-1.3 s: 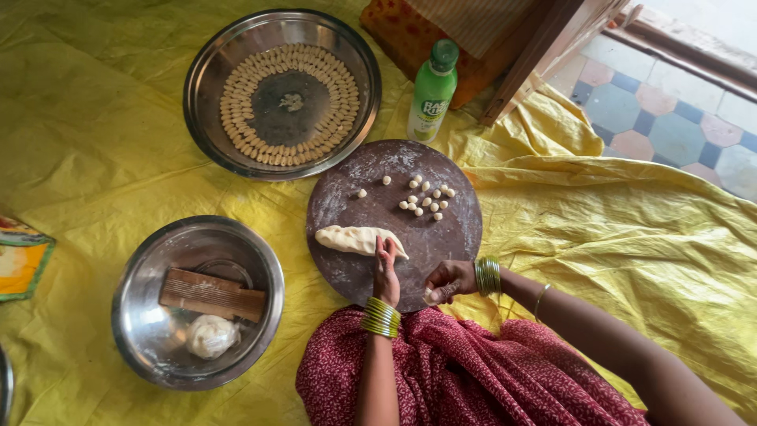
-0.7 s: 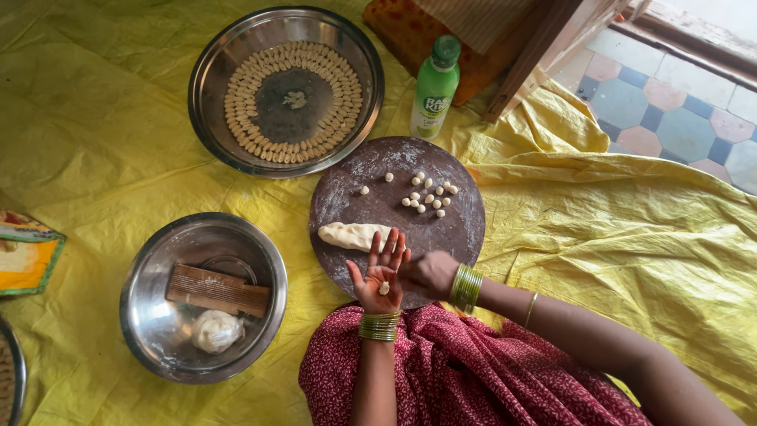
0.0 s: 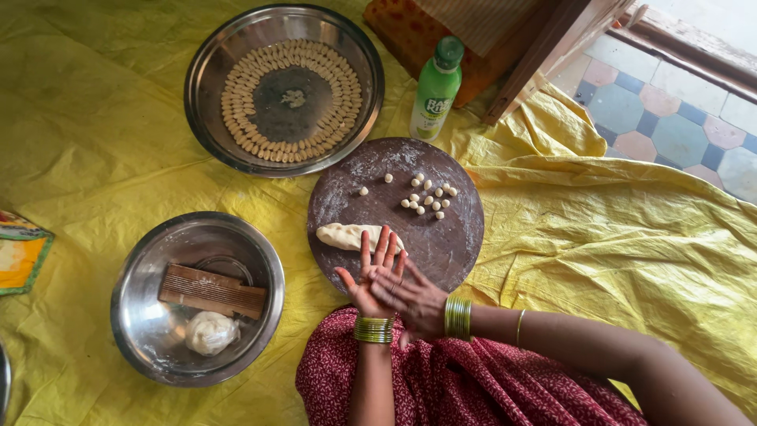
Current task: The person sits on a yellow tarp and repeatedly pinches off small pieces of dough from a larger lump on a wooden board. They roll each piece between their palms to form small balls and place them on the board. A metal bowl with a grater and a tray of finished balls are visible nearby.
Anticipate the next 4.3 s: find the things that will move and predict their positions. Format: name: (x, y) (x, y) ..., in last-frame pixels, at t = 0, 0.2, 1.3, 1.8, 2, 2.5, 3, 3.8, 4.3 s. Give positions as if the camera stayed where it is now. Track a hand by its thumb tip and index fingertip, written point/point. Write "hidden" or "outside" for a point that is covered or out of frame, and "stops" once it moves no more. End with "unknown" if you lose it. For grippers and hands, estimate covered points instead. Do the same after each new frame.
small dough ball: hidden hidden hidden (388, 278) (393, 275) hidden hidden (381, 251) hidden
left hand: (332, 268)/(365, 230) (359, 260)/(398, 230) (361, 262)/(409, 233) (344, 259)/(376, 223) (347, 255)/(382, 221) (407, 255)/(412, 253) (413, 262)/(412, 257) (374, 261)/(378, 243) (348, 258)/(389, 230)
right hand: (390, 341)/(371, 283) (381, 322)/(366, 269) (398, 332)/(371, 275) (402, 267)/(393, 264) (396, 279)/(392, 270) (413, 256)/(413, 249) (418, 261)/(420, 256) (402, 243)/(397, 228) (380, 318)/(367, 273)

